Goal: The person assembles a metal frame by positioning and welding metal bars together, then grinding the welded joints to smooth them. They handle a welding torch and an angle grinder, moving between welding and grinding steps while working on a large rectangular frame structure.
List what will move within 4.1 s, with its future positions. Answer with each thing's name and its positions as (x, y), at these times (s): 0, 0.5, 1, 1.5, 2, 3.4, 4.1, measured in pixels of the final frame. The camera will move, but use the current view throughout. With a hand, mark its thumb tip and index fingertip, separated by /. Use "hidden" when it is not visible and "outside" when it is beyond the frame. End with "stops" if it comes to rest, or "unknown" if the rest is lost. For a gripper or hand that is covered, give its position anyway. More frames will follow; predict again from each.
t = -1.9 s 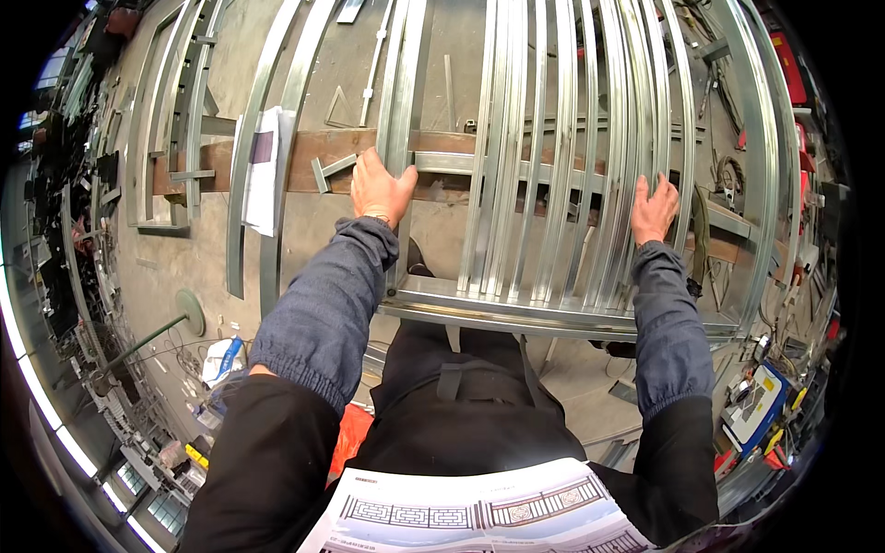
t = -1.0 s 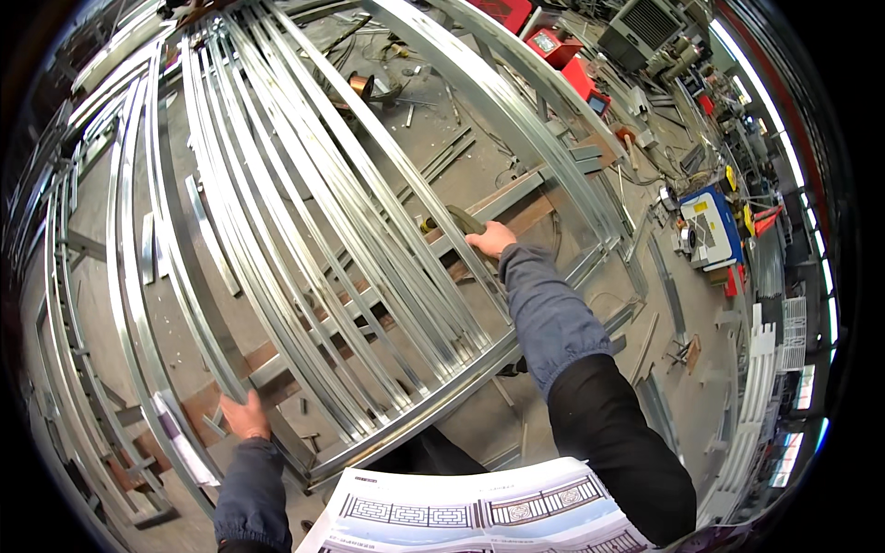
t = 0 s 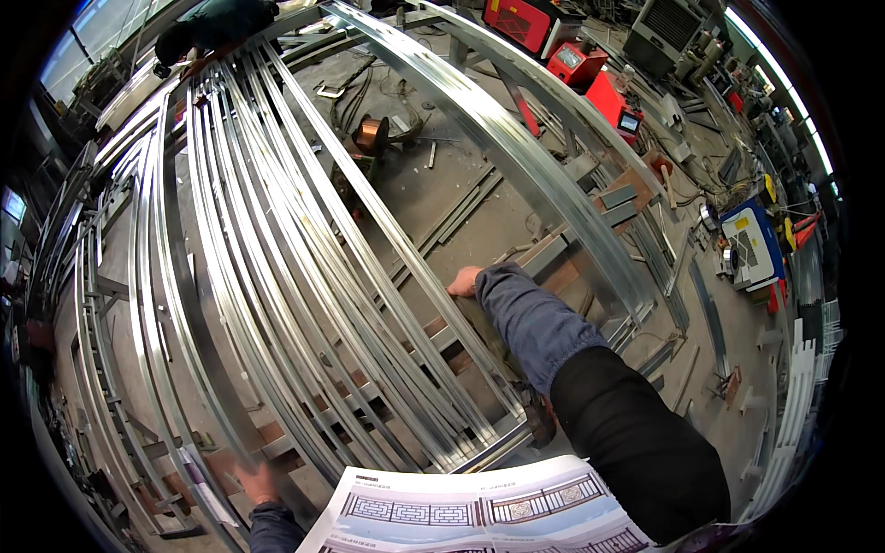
silver welding torch with yellow tape and olive cable sleeve: (465, 261) (482, 230) (602, 364) (725, 367) (689, 378) (664, 379) (666, 376)
left hand: (262, 462)/(235, 458) (262, 446)/(231, 441) (631, 420)/(624, 395) (712, 443)/(708, 414) (657, 403)/(660, 370) (632, 394)/(643, 354) (642, 396)/(647, 358)
right hand: (446, 293)/(458, 287) (529, 287)/(528, 284) (611, 512)/(635, 483) (724, 397)/(728, 374) (689, 387)/(681, 385) (663, 386)/(663, 377) (664, 383)/(662, 376)

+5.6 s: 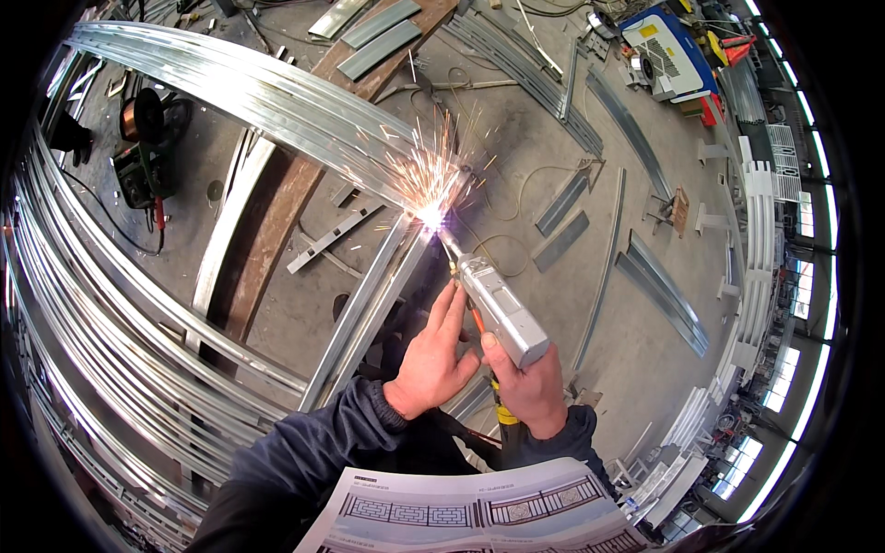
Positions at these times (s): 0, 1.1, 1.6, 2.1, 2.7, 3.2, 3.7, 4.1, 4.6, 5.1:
silver welding torch with yellow tape and olive cable sleeve: (503, 315) (511, 308) (511, 303) (509, 304) (509, 308) (508, 312) (547, 311) (716, 264) (528, 389) (435, 455)
left hand: (474, 352)/(461, 282) (476, 348)/(464, 279) (476, 344)/(463, 274) (478, 345)/(463, 275) (479, 349)/(464, 278) (484, 351)/(466, 284) (491, 395)/(479, 319) (533, 477)/(542, 390) (407, 482)/(402, 446) (366, 508)/(351, 484)
right hand: (485, 341)/(495, 313) (494, 335)/(495, 314) (494, 329)/(493, 310) (494, 327)/(496, 308) (493, 338)/(501, 307) (493, 341)/(501, 307) (529, 342)/(526, 324) (732, 311)/(707, 250) (508, 389)/(498, 355) (434, 427)/(421, 412)

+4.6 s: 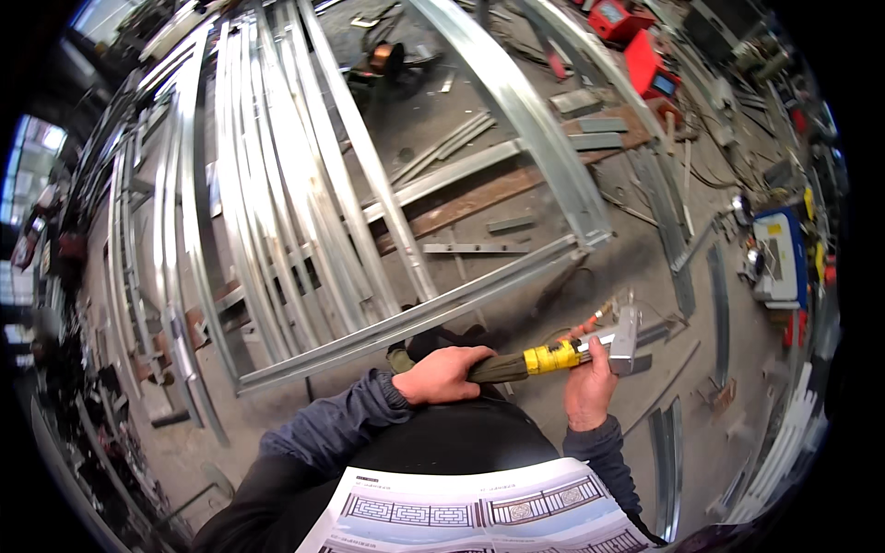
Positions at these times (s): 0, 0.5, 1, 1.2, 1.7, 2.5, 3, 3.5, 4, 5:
silver welding torch with yellow tape and olive cable sleeve: (608, 344) (518, 374) (364, 376) (322, 373) (312, 375) (328, 378) (298, 365) (247, 380) (224, 436) (227, 434)
left hand: (479, 389)/(496, 359) (418, 400)/(414, 380) (307, 415)/(314, 399) (287, 419)/(294, 405) (291, 418)/(294, 399) (301, 406)/(305, 394) (290, 410)/(295, 390) (252, 434)/(248, 415) (221, 476)/(224, 464) (215, 468)/(223, 464)
right hand: (597, 340)/(598, 321) (522, 362)/(516, 352) (379, 372)/(378, 357) (329, 374)/(336, 351) (312, 382)/(319, 355) (315, 387)/(332, 357) (280, 381)/(293, 349) (241, 406)/(235, 387) (212, 454)/(215, 442) (215, 447)/(221, 443)

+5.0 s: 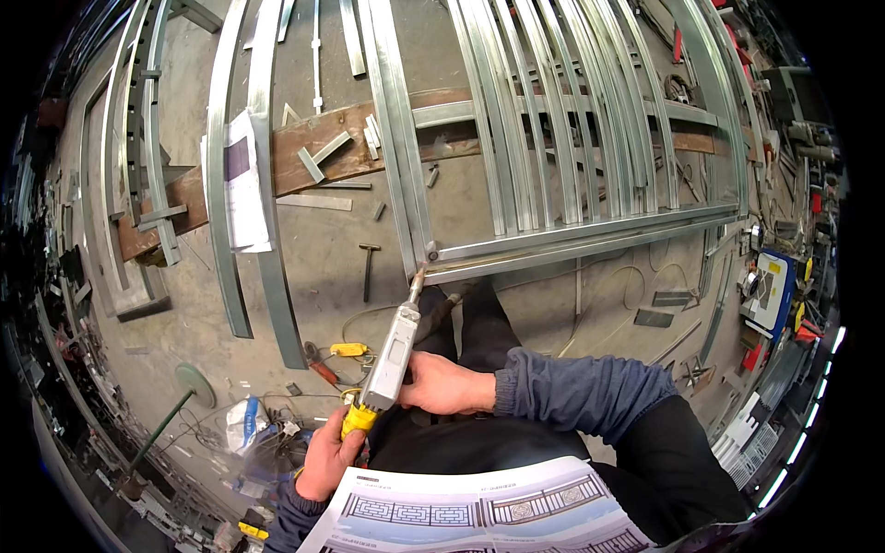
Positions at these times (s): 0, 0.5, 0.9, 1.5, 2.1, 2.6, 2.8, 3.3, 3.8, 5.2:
silver welding torch with yellow tape and olive cable sleeve: (393, 357) (392, 360) (368, 294) (578, 168) (534, 248) (511, 263) (496, 257) (481, 253) (476, 255) (468, 260)
left hand: (363, 429)/(358, 412) (364, 436)/(358, 413) (361, 404)/(355, 370) (569, 444)/(573, 260) (662, 299)/(679, 266) (627, 326)/(635, 330) (620, 324)/(622, 323) (597, 308)/(602, 309) (590, 312)/(593, 315) (588, 323)/(585, 329)
right hand: (388, 391)/(384, 377) (385, 399)/(381, 379) (398, 450)/(367, 436) (577, 179)/(560, 160) (554, 259)/(515, 242) (550, 277)/(515, 274) (540, 274)/(505, 272) (531, 267)/(493, 267) (526, 268)/(490, 269) (523, 268)/(489, 266)

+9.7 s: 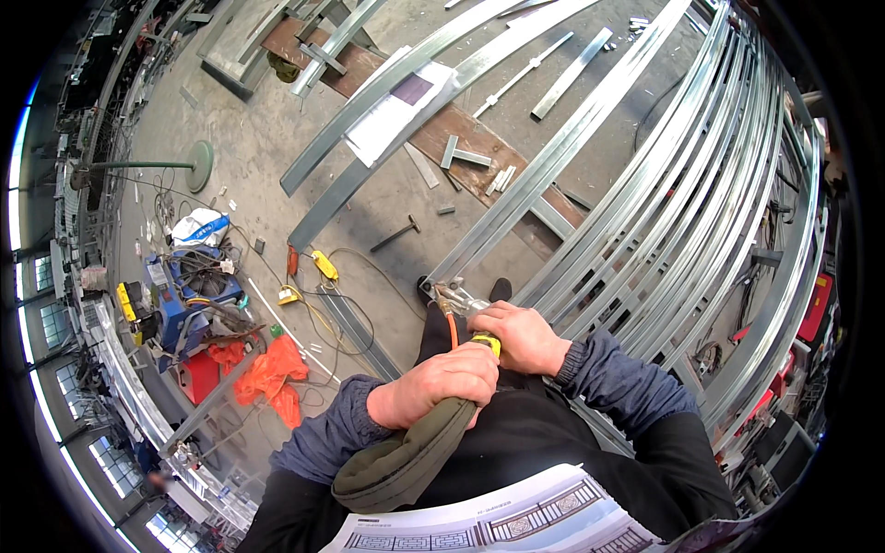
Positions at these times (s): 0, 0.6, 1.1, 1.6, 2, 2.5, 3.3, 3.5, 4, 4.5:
left hand: (487, 407)/(481, 405) (485, 406)/(481, 404) (487, 406)/(483, 404) (489, 401)/(483, 404) (490, 403)/(486, 404) (494, 414)/(493, 406) (496, 408)/(497, 402) stops

